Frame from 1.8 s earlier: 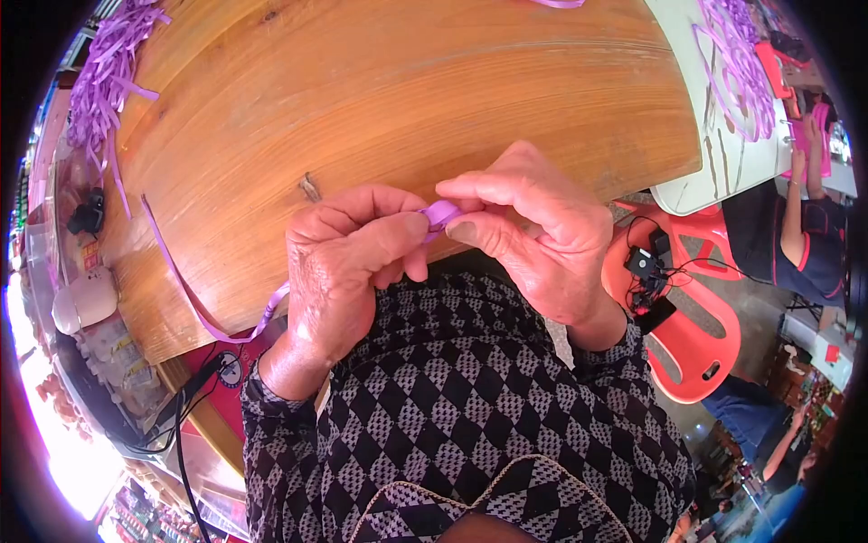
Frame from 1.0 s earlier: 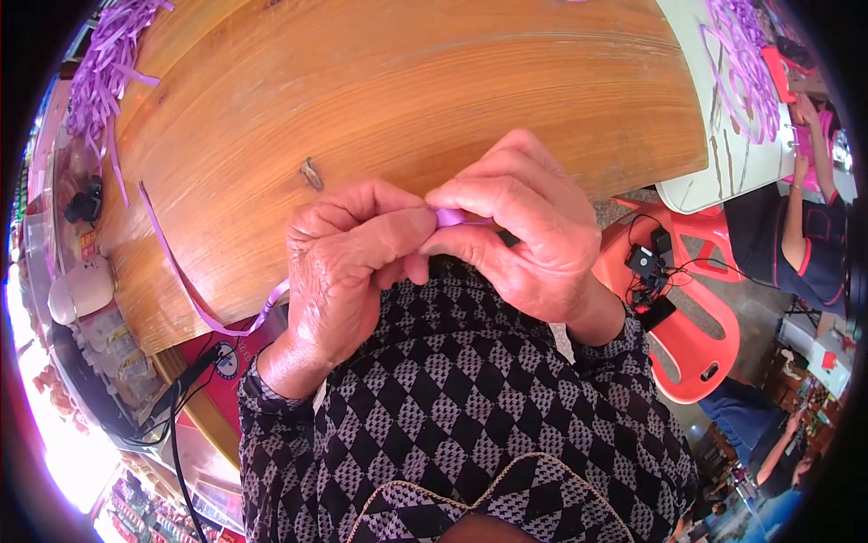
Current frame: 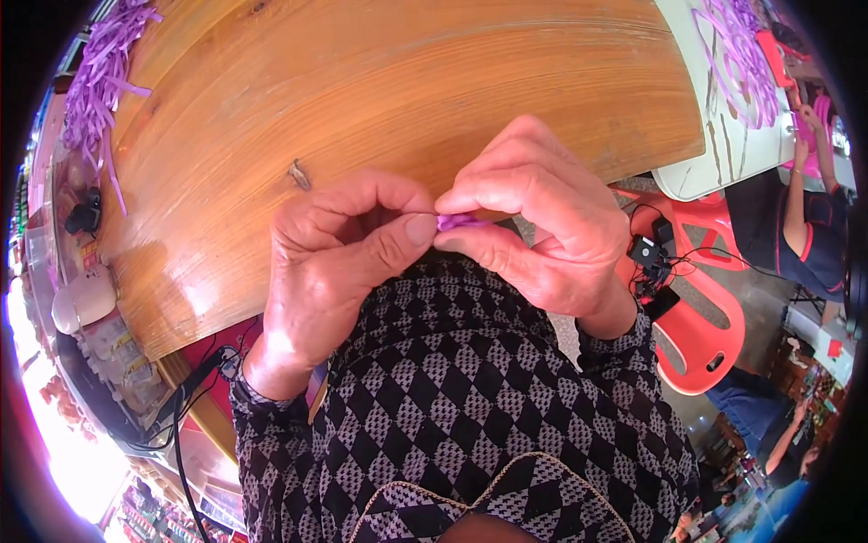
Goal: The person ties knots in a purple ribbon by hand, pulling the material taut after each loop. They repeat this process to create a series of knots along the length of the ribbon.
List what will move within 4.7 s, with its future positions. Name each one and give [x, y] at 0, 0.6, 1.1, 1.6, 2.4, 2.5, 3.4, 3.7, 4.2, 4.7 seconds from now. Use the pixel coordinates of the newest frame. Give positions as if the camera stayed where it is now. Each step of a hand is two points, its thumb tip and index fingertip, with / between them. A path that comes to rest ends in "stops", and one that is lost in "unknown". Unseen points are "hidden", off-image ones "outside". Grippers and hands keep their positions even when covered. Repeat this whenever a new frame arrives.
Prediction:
purple ribbon with clasp: [454, 221] [449, 211] [468, 217] [480, 219] [461, 208] [463, 210] [483, 194] [492, 199] [471, 236] [476, 216]
left hand: [427, 225]/[434, 207] [431, 216]/[438, 209] [457, 216]/[460, 205] [460, 212]/[470, 212] [441, 200]/[445, 202] [448, 206]/[451, 207] [466, 195]/[467, 194] [475, 201]/[471, 203] [464, 229]/[458, 226] [451, 227]/[450, 221]
right hand: [447, 242]/[449, 194] [465, 242]/[454, 178] [476, 221]/[483, 201] [477, 222]/[491, 196] [477, 230]/[480, 176] [478, 216]/[482, 188] [491, 191]/[494, 195] [504, 193]/[506, 197] [487, 242]/[505, 224] [494, 236]/[493, 195]

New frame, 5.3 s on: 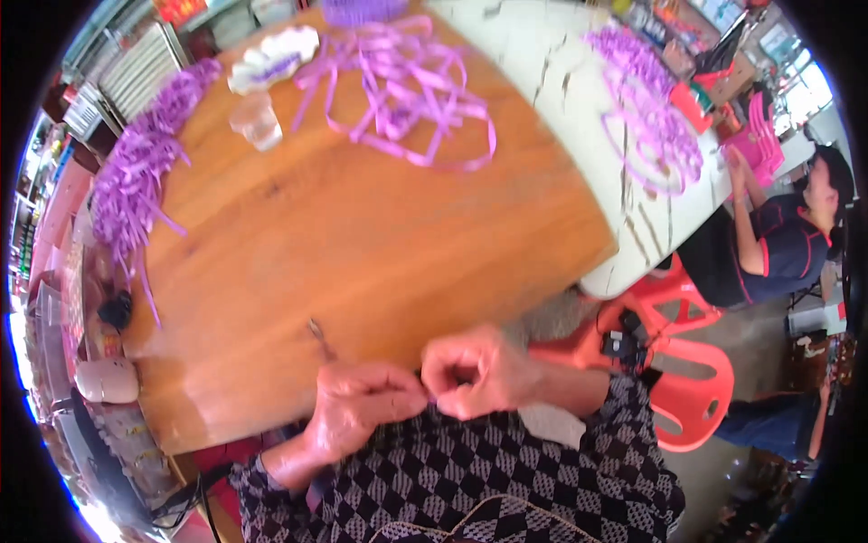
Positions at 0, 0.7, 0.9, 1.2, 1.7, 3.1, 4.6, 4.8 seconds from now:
purple ribbon with clasp: [431, 402] [381, 311] [344, 300] [358, 300] [374, 312] [351, 258] [320, 267] [319, 241]
left hand: [419, 399]/[421, 394] [315, 362]/[317, 351] [288, 341]/[289, 334] [334, 328]/[330, 307] [372, 331]/[366, 305] [145, 336]/[151, 336] [335, 326]/[324, 316] [358, 313]/[352, 303]
right hand: [439, 409]/[441, 397] [522, 213]/[515, 203] [539, 172]/[536, 164] [482, 231]/[467, 191] [385, 322]/[372, 300] [615, 173]/[599, 164] [401, 317]/[384, 297] [392, 331]/[378, 311]

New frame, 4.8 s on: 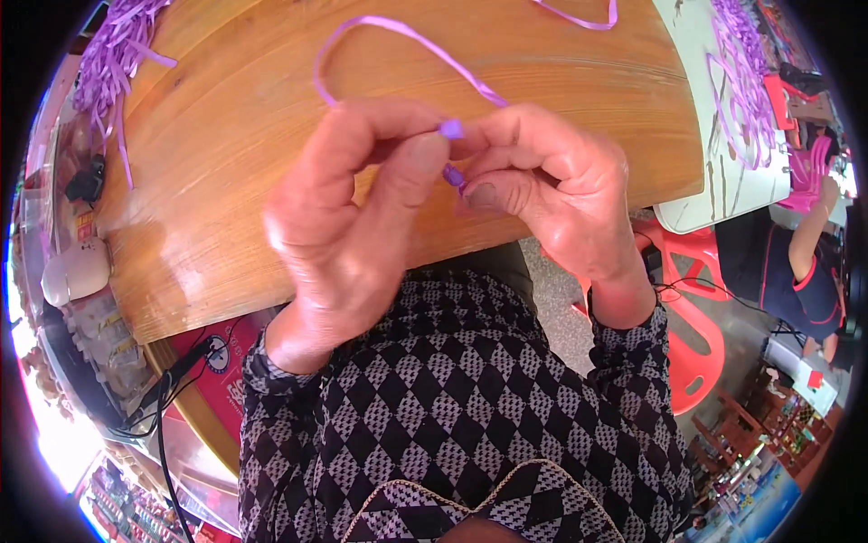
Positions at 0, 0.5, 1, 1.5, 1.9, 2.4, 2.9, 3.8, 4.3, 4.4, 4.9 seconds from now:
purple ribbon with clasp: [387, 23] [385, 14] [396, 26] [392, 29] [390, 30] [392, 30] [388, 29] [374, 31] [392, 26] [468, 96] [770, 92]
left hand: [427, 143]/[419, 127] [427, 155]/[411, 146] [432, 186]/[432, 171] [445, 187]/[449, 168] [450, 189]/[452, 176] [453, 186]/[451, 173] [454, 196]/[446, 189] [463, 218]/[451, 204] [475, 212]/[481, 182] [477, 220]/[486, 167] [417, 184]/[404, 136]
right hand: [468, 186]/[453, 150] [462, 175]/[464, 162] [494, 182]/[500, 175] [490, 185]/[493, 173] [483, 190]/[487, 176] [483, 183]/[492, 165] [480, 190]/[492, 176] [474, 200]/[479, 194] [510, 195]/[516, 179] [583, 158]/[587, 144] unknown

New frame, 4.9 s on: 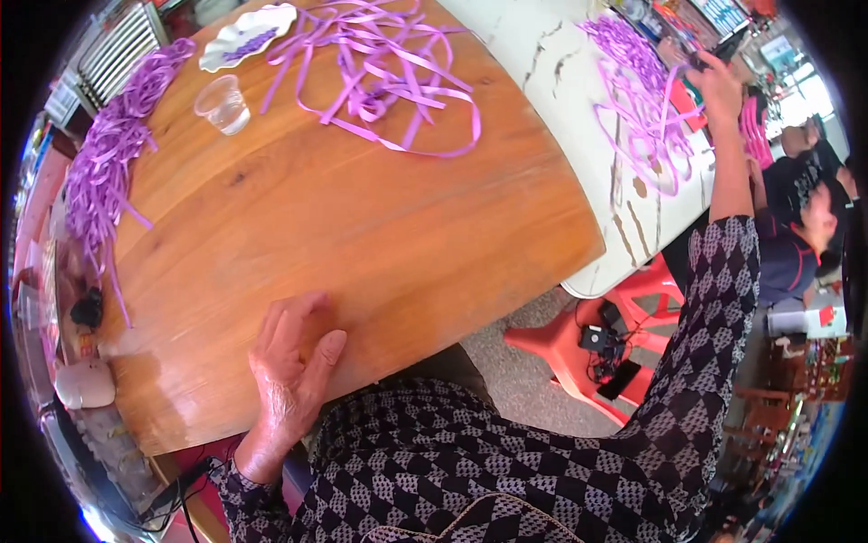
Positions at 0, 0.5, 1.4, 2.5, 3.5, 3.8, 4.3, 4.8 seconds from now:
purple ribbon with clasp: hidden [413, 154] [254, 291] [226, 366] [226, 368] [224, 363] [224, 364] [233, 360]
left hand: [336, 334]/[319, 301] [357, 329]/[340, 286] [143, 326]/[142, 318] [302, 301]/[318, 294] [335, 340]/[325, 334] [325, 339]/[321, 325] [326, 347]/[321, 321] [333, 342]/[345, 359]
right hand: [695, 64]/[699, 55] [415, 244]/[409, 246] [407, 263]/[406, 251] [371, 346]/[359, 338] [345, 330]/[338, 317] [340, 331]/[338, 317] [339, 327]/[334, 316] [362, 329]/[358, 301]

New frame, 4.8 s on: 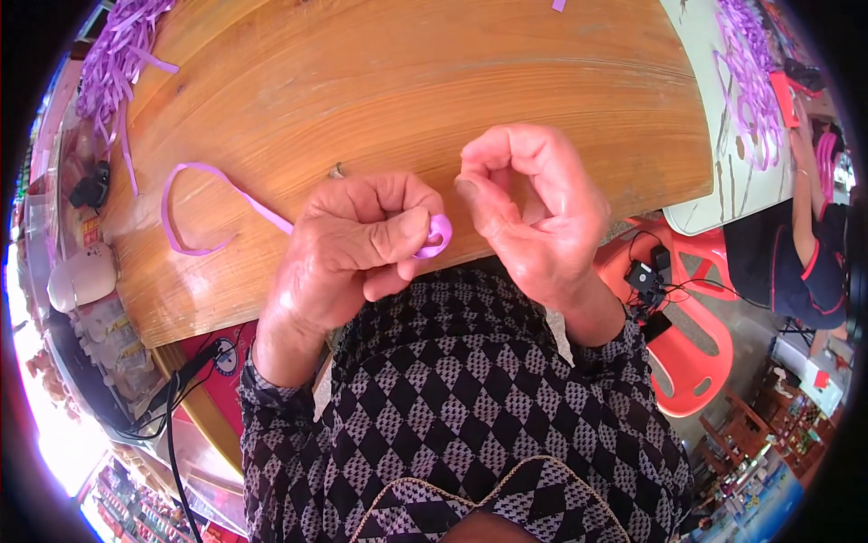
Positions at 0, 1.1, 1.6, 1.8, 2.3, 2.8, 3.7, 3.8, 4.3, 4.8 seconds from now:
purple ribbon with clasp: [264, 213] [283, 228] [287, 227] [286, 224] [278, 223] [278, 237] [282, 243] [285, 245] [275, 240] [270, 244]
left hand: [427, 196]/[435, 225] [439, 176]/[456, 201] [468, 219]/[476, 202] [469, 233]/[466, 207] [447, 228]/[447, 210] [461, 237]/[457, 216] [463, 222]/[461, 209] [467, 227]/[462, 218] [462, 256]/[442, 249] [442, 268]/[424, 267]
right hand: [466, 187]/[471, 147] [489, 203]/[490, 184] [490, 209]/[498, 198] [489, 215]/[495, 206] [488, 224]/[494, 214] [490, 223]/[506, 210] [482, 252]/[493, 187] [469, 258]/[469, 198] [477, 254]/[489, 231] [486, 266]/[495, 246]

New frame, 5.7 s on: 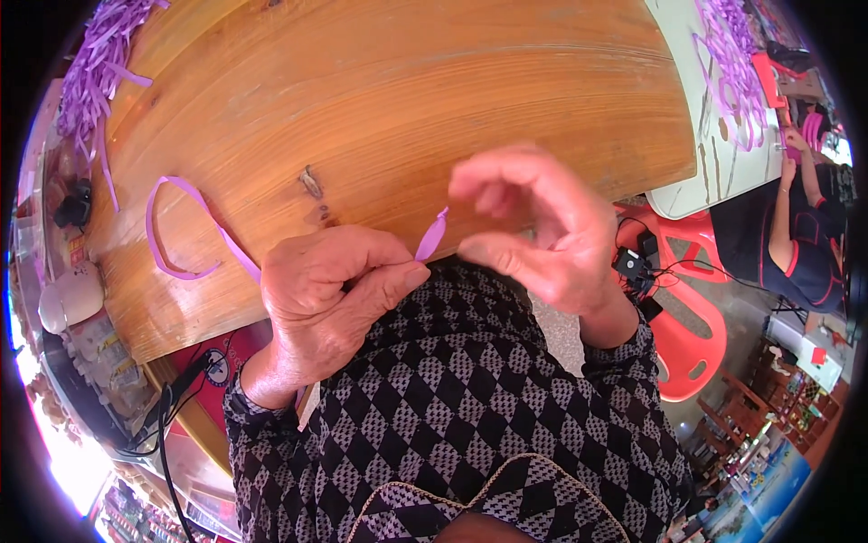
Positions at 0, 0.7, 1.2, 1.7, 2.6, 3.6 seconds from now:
purple ribbon with clasp: [239, 252] [233, 261] [233, 236] [269, 249] [245, 340] [306, 121]
left hand: [423, 274]/[405, 271] [416, 286]/[398, 284] [441, 259]/[335, 111] [440, 288]/[432, 277] [415, 273]/[411, 266] [63, 198]/[56, 172]
right hand: [464, 252]/[466, 177] [484, 249]/[477, 245] [482, 272]/[454, 230] [487, 266]/[474, 259] [451, 239]/[442, 243] [578, 129]/[568, 125]

